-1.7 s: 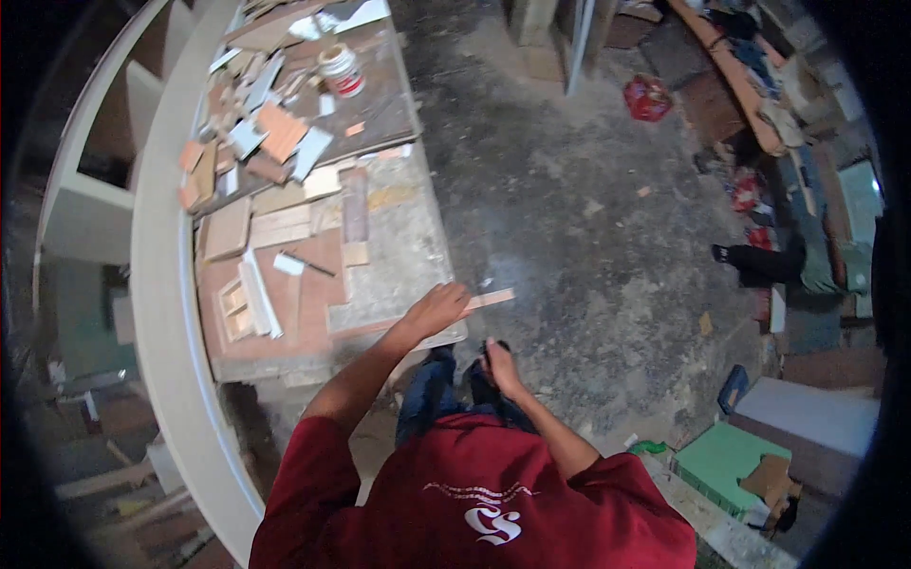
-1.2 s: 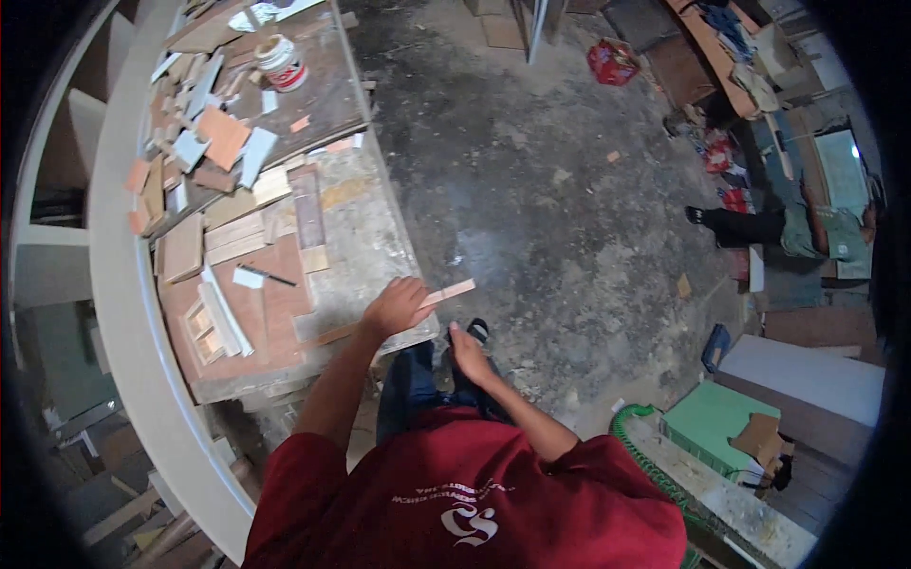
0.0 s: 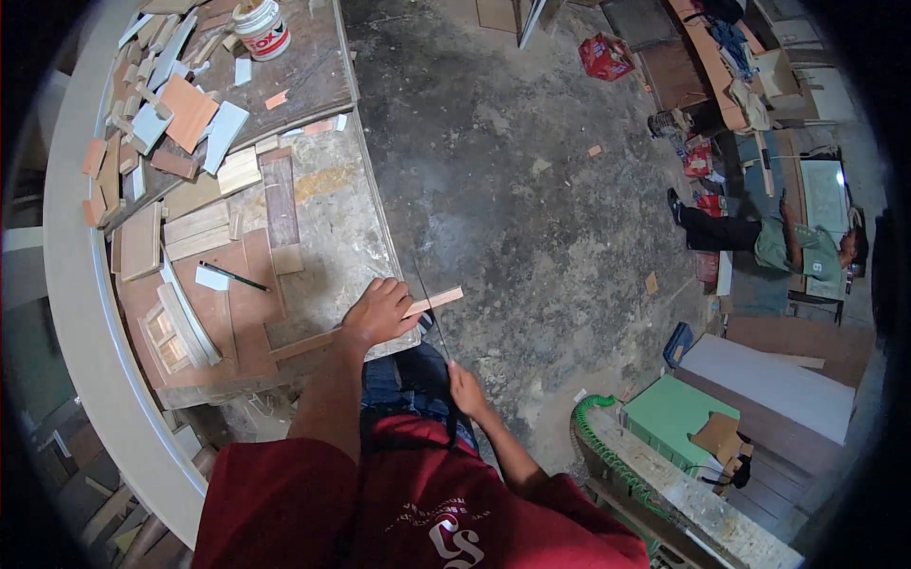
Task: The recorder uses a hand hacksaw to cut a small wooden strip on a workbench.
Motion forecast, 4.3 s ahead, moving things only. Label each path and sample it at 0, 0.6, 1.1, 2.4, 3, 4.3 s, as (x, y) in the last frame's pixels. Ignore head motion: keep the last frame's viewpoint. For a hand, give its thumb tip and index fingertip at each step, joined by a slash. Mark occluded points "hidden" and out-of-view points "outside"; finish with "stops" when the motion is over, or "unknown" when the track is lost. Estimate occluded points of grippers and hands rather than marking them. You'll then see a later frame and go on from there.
hacksaw with black handle: (440, 336) (416, 268) (418, 283) (422, 296) (440, 340) (433, 326)
right hand: (449, 361)/(445, 367) (431, 321)/(426, 324) (435, 339)/(432, 340) (432, 338)/(429, 336) (449, 366)/(445, 363) (442, 352)/(436, 354)

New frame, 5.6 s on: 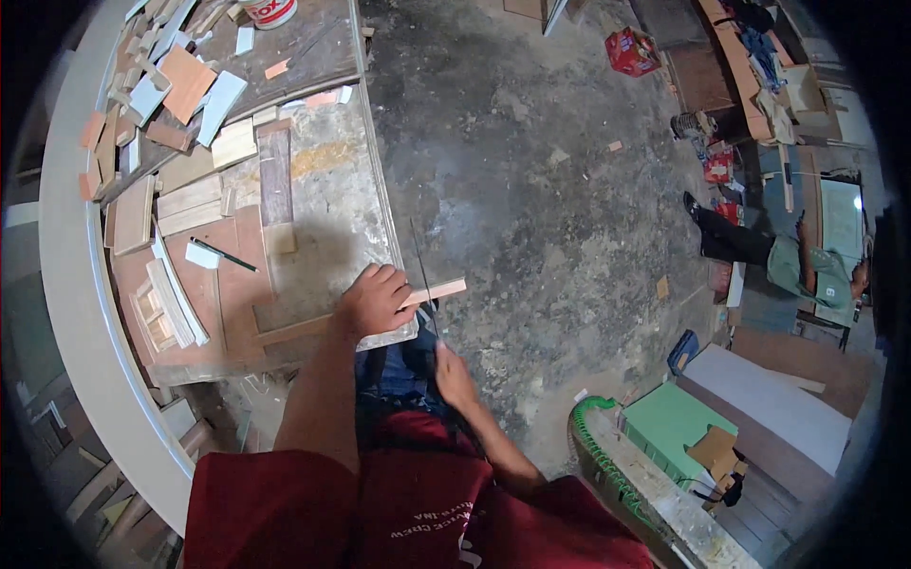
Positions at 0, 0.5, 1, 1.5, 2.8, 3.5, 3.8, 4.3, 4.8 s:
hacksaw with black handle: (431, 306) (427, 256) (428, 283) (435, 318) (431, 298) (435, 325) (432, 323) (434, 312) (421, 258)
right hand: (442, 347)/(436, 353) (438, 309)/(430, 320) (440, 327)/(431, 333) (444, 348)/(438, 357) (443, 339)/(438, 355) (445, 354)/(441, 360) (444, 349)/(439, 361) (447, 342)/(442, 355) (436, 311)/(428, 323)

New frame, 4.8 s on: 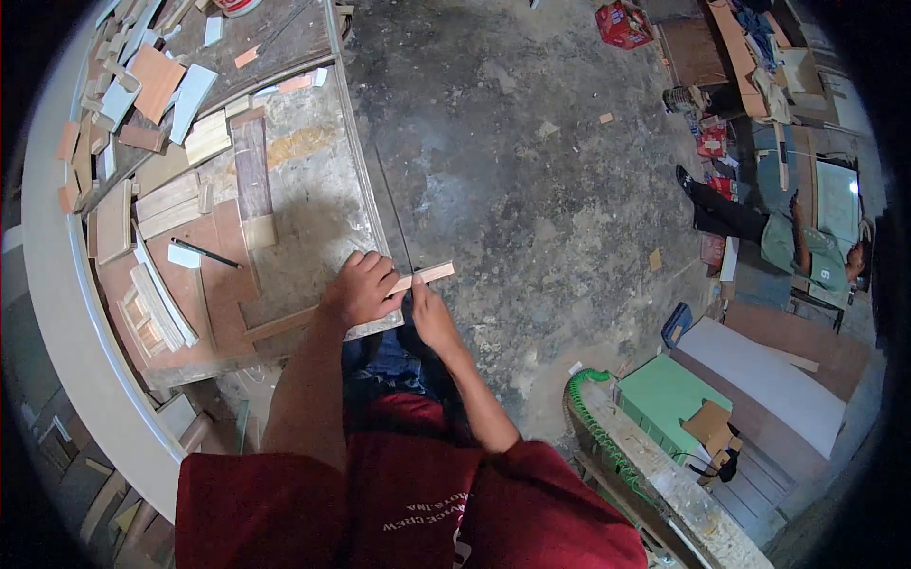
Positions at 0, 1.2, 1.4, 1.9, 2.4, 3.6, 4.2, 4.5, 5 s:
thin wooden strip: (352, 303) (350, 305) (351, 304) (353, 302) (346, 307) (351, 298) (348, 401) (334, 464) (293, 330)
hacksaw with black handle: (404, 242) (417, 292) (415, 275) (407, 254) (422, 308) (439, 326) (462, 306) (455, 323) (450, 297)
left hand: (399, 300)/(395, 284) (401, 298)/(392, 286) (398, 299)/(394, 283) (398, 298)/(394, 281) (396, 298)/(390, 283) (396, 290)/(391, 277) (410, 404)/(419, 379) (386, 460)/(409, 469) (359, 334)/(342, 306)
right hand: (422, 295)/(416, 308) (433, 323)/(427, 331) (429, 323)/(425, 334) (426, 307)/(421, 319) (436, 341)/(432, 350) (453, 362)/(449, 366) (474, 342)/(475, 331) (478, 349)/(481, 321) (478, 357)/(481, 350)

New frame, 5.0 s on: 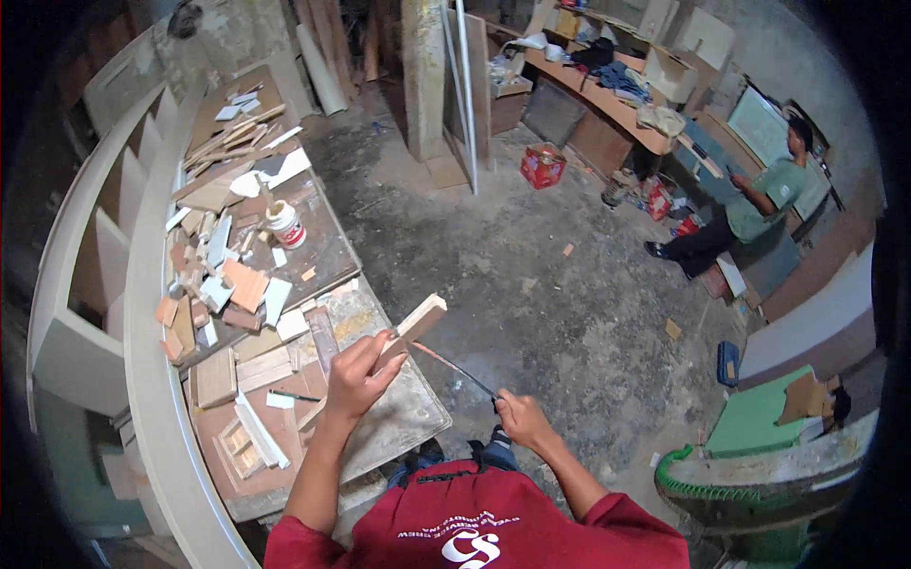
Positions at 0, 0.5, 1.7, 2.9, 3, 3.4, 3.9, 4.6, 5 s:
thin wooden strip: (373, 361) (408, 412) stops
hacksaw with black handle: (467, 376) (477, 422) (470, 415) (445, 390) (457, 410) (454, 405) (438, 382) (437, 381) (446, 400)
left hand: (406, 363)/(395, 340) (440, 394)/(432, 382) (444, 403)/(437, 395) (442, 405)/(437, 396) stops
right hand: (500, 407)/(504, 409) (499, 444)/(502, 462) (488, 436)/(494, 457) (464, 410)/(466, 427) (473, 422)/(473, 437) (469, 416)/(470, 434) (459, 406)/(458, 421) (456, 405)/(457, 422) (464, 416)/(464, 429)

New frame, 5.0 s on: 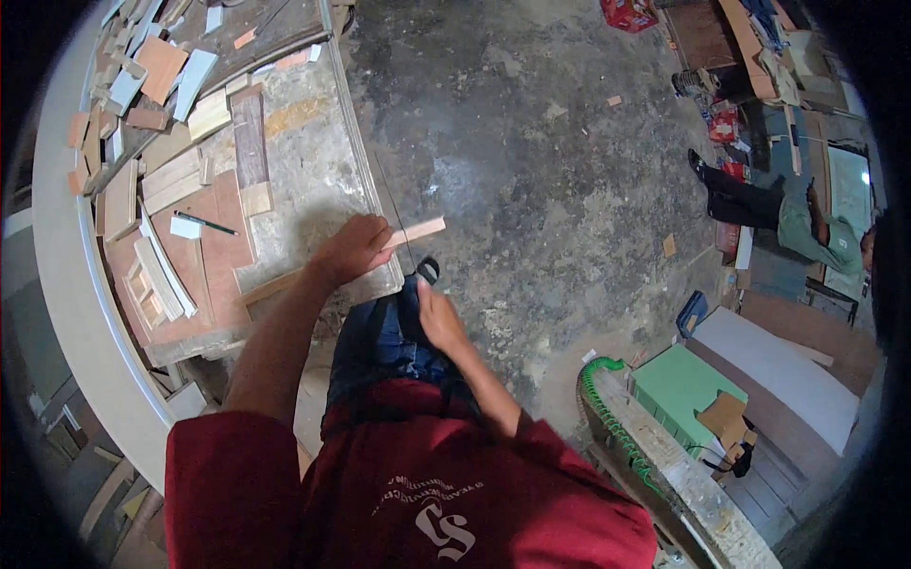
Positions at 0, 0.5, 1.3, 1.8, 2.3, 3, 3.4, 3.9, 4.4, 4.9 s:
hacksaw with black handle: (407, 243) (406, 217) (409, 253) (400, 208) (413, 258) (407, 225) (414, 227) (425, 257) (421, 240) (420, 263)
right hand: (424, 276)/(418, 287) (423, 264)/(417, 276) (426, 282)/(420, 292) (421, 262)/(416, 277) (424, 279)/(420, 288) (423, 270)/(422, 291) (427, 272)/(425, 295) (438, 290)/(440, 311) (432, 280)/(431, 298) (428, 293)/(426, 305)

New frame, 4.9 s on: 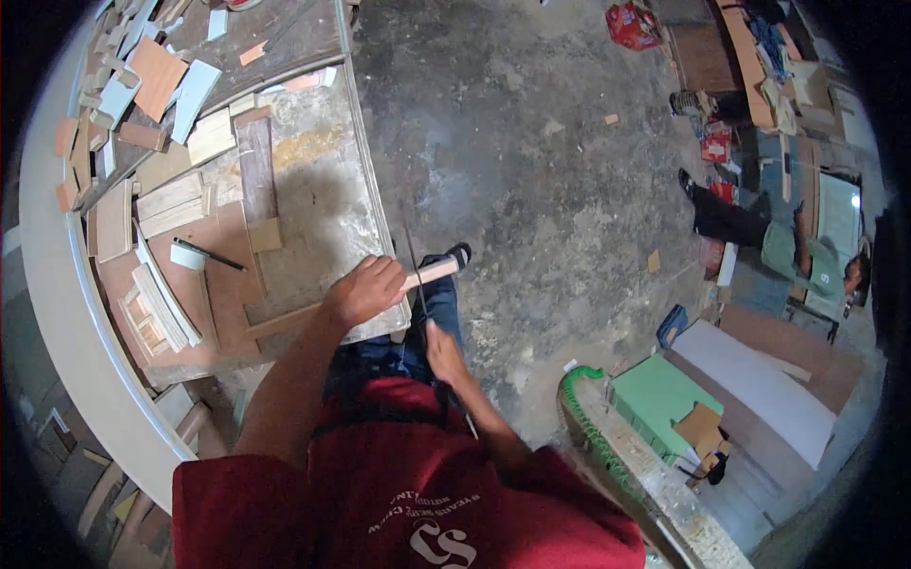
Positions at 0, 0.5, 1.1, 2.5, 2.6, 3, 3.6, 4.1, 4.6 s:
thin wooden strip: (354, 299) (371, 303) (374, 201) outside outside outside outside (542, 558) (503, 525)
hacksaw with black handle: (421, 292) (443, 307) (609, 238) (873, 349) (869, 366) (858, 408) (855, 412) (861, 390) (777, 377)
left hand: (400, 297)/(401, 277) (417, 296)/(415, 284) (473, 142)/(450, 99) (663, 497)/(715, 524) (662, 511)/(708, 536) (643, 495)/(705, 526) (637, 510)/(678, 534) (618, 493)/(622, 520) (565, 466)/(523, 491)
right hand: (430, 322)/(426, 331) (459, 350)/(456, 353) (587, 387)/(577, 377) (712, 480)/(759, 433) (711, 486)/(754, 440) (696, 510)/(753, 468) (697, 514)/(719, 475) (724, 494)/(699, 468) (673, 457)/(650, 448)

